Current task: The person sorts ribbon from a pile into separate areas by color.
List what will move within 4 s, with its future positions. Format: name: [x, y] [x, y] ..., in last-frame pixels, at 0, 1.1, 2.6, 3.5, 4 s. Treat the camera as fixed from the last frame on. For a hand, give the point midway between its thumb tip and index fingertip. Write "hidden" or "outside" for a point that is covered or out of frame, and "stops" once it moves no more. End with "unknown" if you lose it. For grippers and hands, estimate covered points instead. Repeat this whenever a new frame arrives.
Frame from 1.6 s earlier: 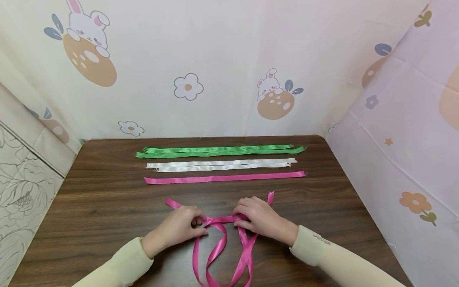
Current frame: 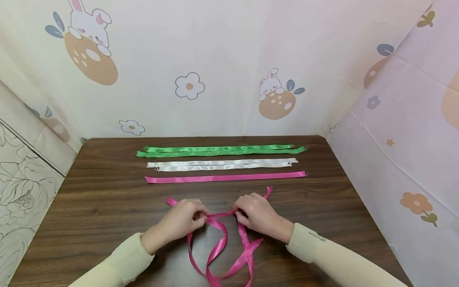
pink satin ribbon: [214, 216] [201, 199] [224, 183] stops
left hand: [213, 219] [195, 204] [153, 188] stops
right hand: [241, 213] [276, 190] [303, 178] [313, 179] [312, 180]

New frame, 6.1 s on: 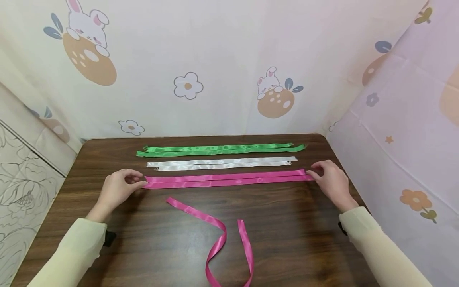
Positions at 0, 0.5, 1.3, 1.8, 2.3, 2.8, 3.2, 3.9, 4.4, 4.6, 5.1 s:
pink satin ribbon: [210, 257] [210, 257] [210, 257] [210, 258] [210, 258] [215, 258] [231, 243] [240, 216] [238, 207] [235, 205] [233, 201]
left hand: [149, 182] [161, 186] [179, 197] [183, 203] [183, 204] [181, 205] [179, 205] [176, 204] [172, 200] [170, 199] [164, 198]
right hand: [319, 171] [304, 176] [262, 197] [238, 213] [225, 224] [225, 228] [233, 226] [250, 218] [270, 212] [278, 211] [291, 207]

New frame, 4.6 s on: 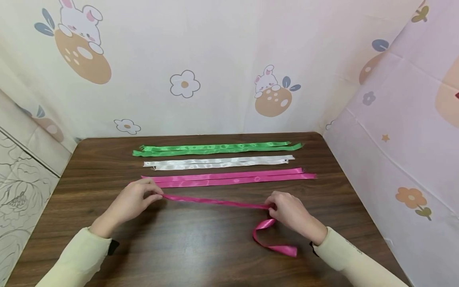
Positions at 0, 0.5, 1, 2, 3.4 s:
pink satin ribbon: [233, 204] [231, 200] [227, 195] [225, 189] [224, 188]
left hand: [167, 199] [161, 198] [152, 197] [147, 195] [145, 193]
right hand: [276, 210] [289, 206] [303, 198] [315, 184] [317, 186]

